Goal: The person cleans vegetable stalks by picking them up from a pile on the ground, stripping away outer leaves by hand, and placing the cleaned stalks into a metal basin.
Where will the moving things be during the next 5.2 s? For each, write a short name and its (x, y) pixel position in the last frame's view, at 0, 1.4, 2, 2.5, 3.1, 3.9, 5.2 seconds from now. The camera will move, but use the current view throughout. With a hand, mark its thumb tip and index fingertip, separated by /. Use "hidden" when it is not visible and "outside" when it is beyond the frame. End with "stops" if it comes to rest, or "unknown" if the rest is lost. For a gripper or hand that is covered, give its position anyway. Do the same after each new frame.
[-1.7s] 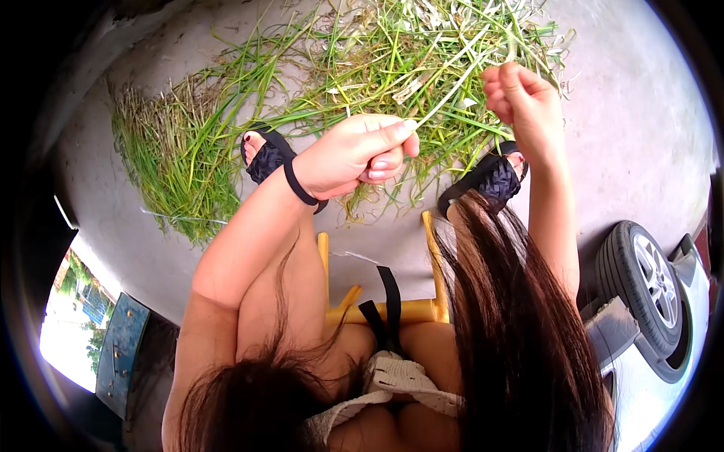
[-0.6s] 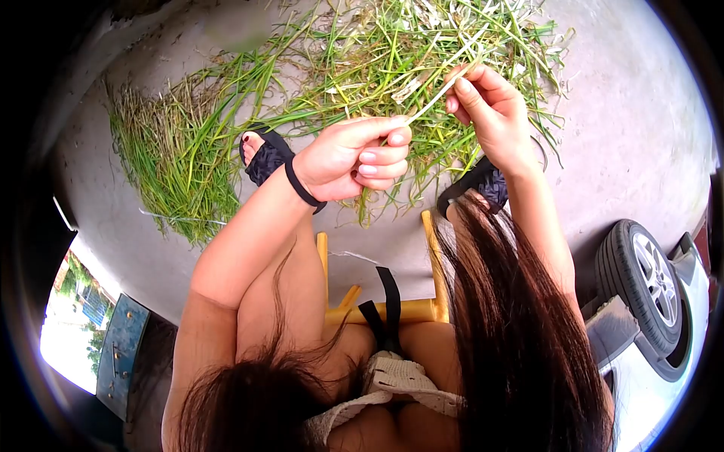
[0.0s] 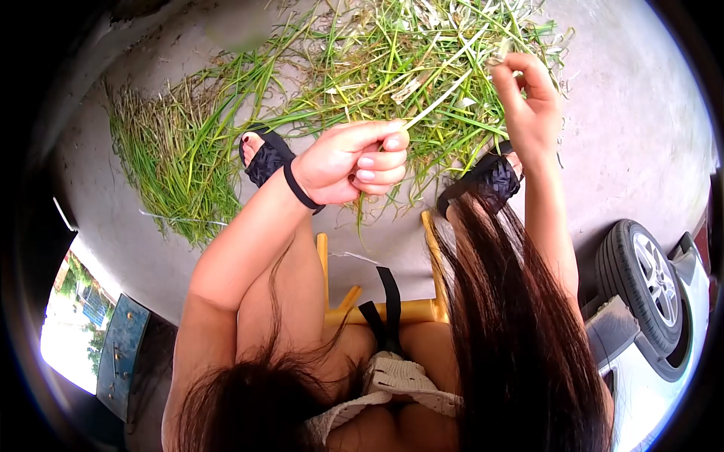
green vegetable stalk: (409, 124) (394, 110) (411, 114) (406, 110) (391, 99) (364, 87) (346, 73)
left hand: (398, 121)/(380, 145) (383, 115)/(396, 137) (401, 124)/(411, 124) (395, 116)/(409, 117) (369, 88)/(394, 90) (353, 69)/(377, 75) (325, 61)/(344, 56)
right hand: (490, 67)/(494, 65) (522, 70)/(517, 64) (421, 99)/(423, 109) (419, 105)/(417, 111) (426, 112)/(419, 117) (514, 63)/(516, 47) (385, 109)/(390, 106)

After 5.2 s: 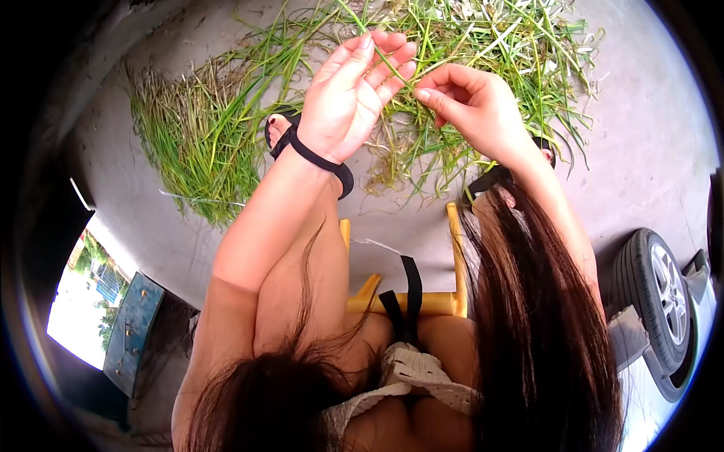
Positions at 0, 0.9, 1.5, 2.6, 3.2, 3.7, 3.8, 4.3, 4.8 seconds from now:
green vegetable stalk: (382, 56) (383, 61) (312, 28) hidden hidden hidden hidden hidden hidden
left hand: (361, 43)/(381, 39) (367, 45)/(387, 45) (314, 45)/(331, 43) unknown
right hand: (421, 95)/(426, 93) (454, 100)/(453, 105) (427, 125)/(409, 133) (491, 118)/(491, 104) (494, 124)/(494, 110) unknown

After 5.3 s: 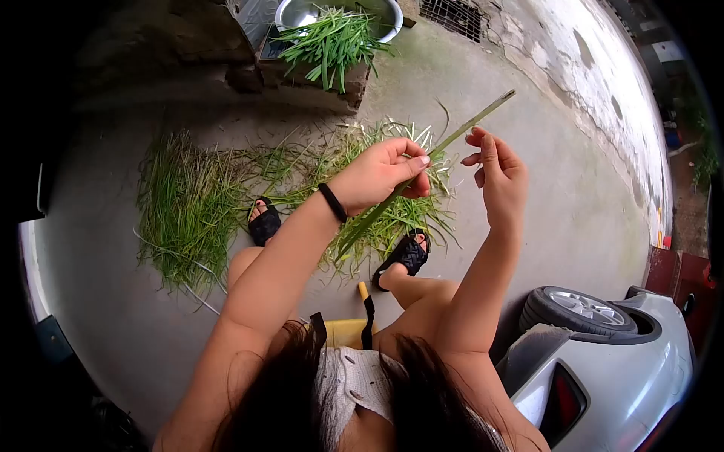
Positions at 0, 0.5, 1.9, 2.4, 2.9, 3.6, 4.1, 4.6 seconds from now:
green vegetable stalk: (425, 160) (435, 166) (436, 178) (441, 175) (431, 174) (416, 173) (411, 162) (404, 161)
left hand: (424, 159)/(427, 162) (441, 166)/(438, 186) (437, 175)/(440, 192) (440, 174)/(436, 190) (433, 165)/(431, 187) (422, 159)/(435, 167) (413, 144)/(419, 140) (414, 145)/(421, 145)
right hand: (478, 140)/(475, 132) (457, 148)/(452, 145) (508, 158)/(507, 150) (498, 144)/(487, 143) (497, 143)/(490, 143) (483, 150)/(479, 149) (428, 170)/(435, 161) (447, 152)/(436, 156)

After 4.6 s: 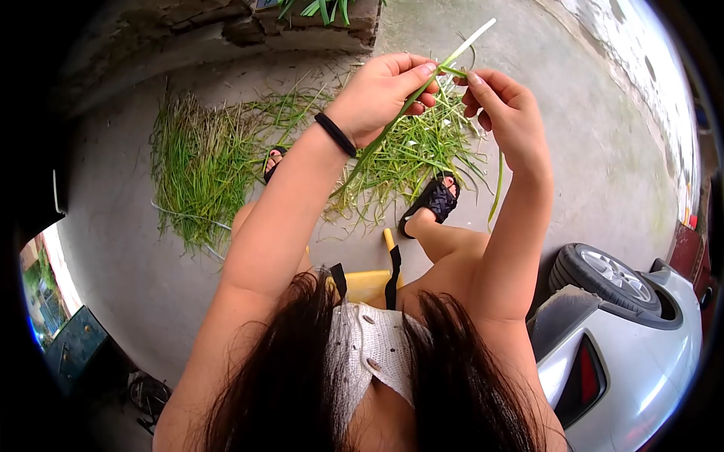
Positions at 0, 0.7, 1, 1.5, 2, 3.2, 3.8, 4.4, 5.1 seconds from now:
green vegetable stalk: (421, 89) (408, 74) (375, 61) (361, 55) (377, 55) (321, 43) (309, 45) (265, 54) hidden
left hand: (431, 68)/(440, 70) (413, 42)/(427, 35) (350, 6)/outside (329, 4)/(342, 1) (360, 14)/(384, 8) (261, 1)/outside (247, 3)/outside (229, 10)/outside (273, 24)/(261, 22)
right hand: (473, 77)/(460, 83) (456, 71)/(463, 83) (426, 78)/(415, 87) (411, 90)/(397, 91) (397, 99)/(393, 89) (456, 105)/(440, 101) (395, 107)/(376, 110) (442, 110)/(448, 102) (433, 125)/(442, 129)

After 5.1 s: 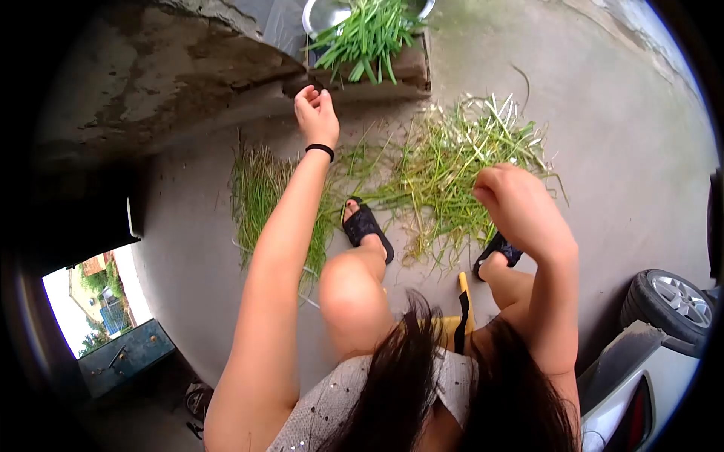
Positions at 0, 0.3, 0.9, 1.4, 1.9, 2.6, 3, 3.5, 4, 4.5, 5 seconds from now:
green vegetable stalk: hidden hidden (397, 165) (463, 170) (498, 161) (488, 167) (486, 166) (480, 164) (484, 168) (496, 179) (484, 168)
left hand: (325, 91)/(313, 89) (364, 178)/(363, 176) (398, 173)/(392, 170) (461, 184)/(458, 177) (486, 173)/(492, 175) (485, 170)/(495, 178) (484, 173)/(494, 186) (480, 159)/(496, 170) (474, 159)/(488, 183) (486, 166)/(496, 195) (479, 159)/(486, 183)
right hand: (483, 191)/(493, 193) (486, 201)/(484, 195) (461, 169)/(461, 158) (468, 156)/(467, 157) (542, 129)/(524, 135) (531, 139)/(518, 159) (613, 122)/(599, 118) (492, 159)/(491, 153) (509, 156)/(508, 151) (596, 114)/(591, 108) (555, 145)/(559, 136)

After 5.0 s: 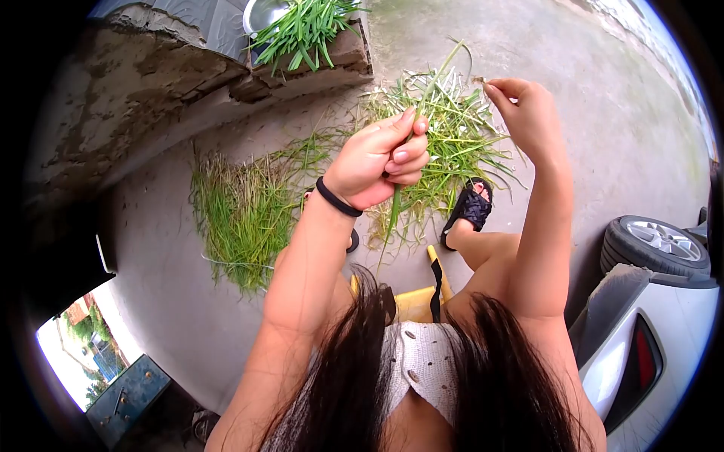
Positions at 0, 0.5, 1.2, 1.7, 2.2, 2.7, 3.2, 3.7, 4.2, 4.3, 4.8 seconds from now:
green vegetable stalk: (415, 118) (420, 126) (357, 130) (362, 128) (361, 125) (290, 47) hidden hidden hidden hidden hidden
green vegetable stalk: hidden hidden hidden hidden hidden hidden hidden (313, 179) (374, 171) (375, 160) (385, 99)
left hand: (409, 111)/(419, 130) (415, 115)/(425, 138) (327, 76)/(339, 84) (335, 75)/(346, 85) (336, 72)/(349, 88) (286, 24)/(299, 26) (297, 152)/(288, 151) (319, 166)/(315, 164) (350, 199)/(356, 188) (363, 215)/(370, 206) (375, 81)/(386, 81)
right hand: (490, 92)/(493, 85) (425, 96)/(433, 101) (371, 147)/(375, 136) (367, 144)/(378, 150) (387, 144)/(382, 150) (453, 100)/(465, 88) (421, 159)/(421, 132) (384, 164)/(387, 144) (373, 129)/(381, 163) (370, 120)/(366, 144) (383, 101)/(380, 112)

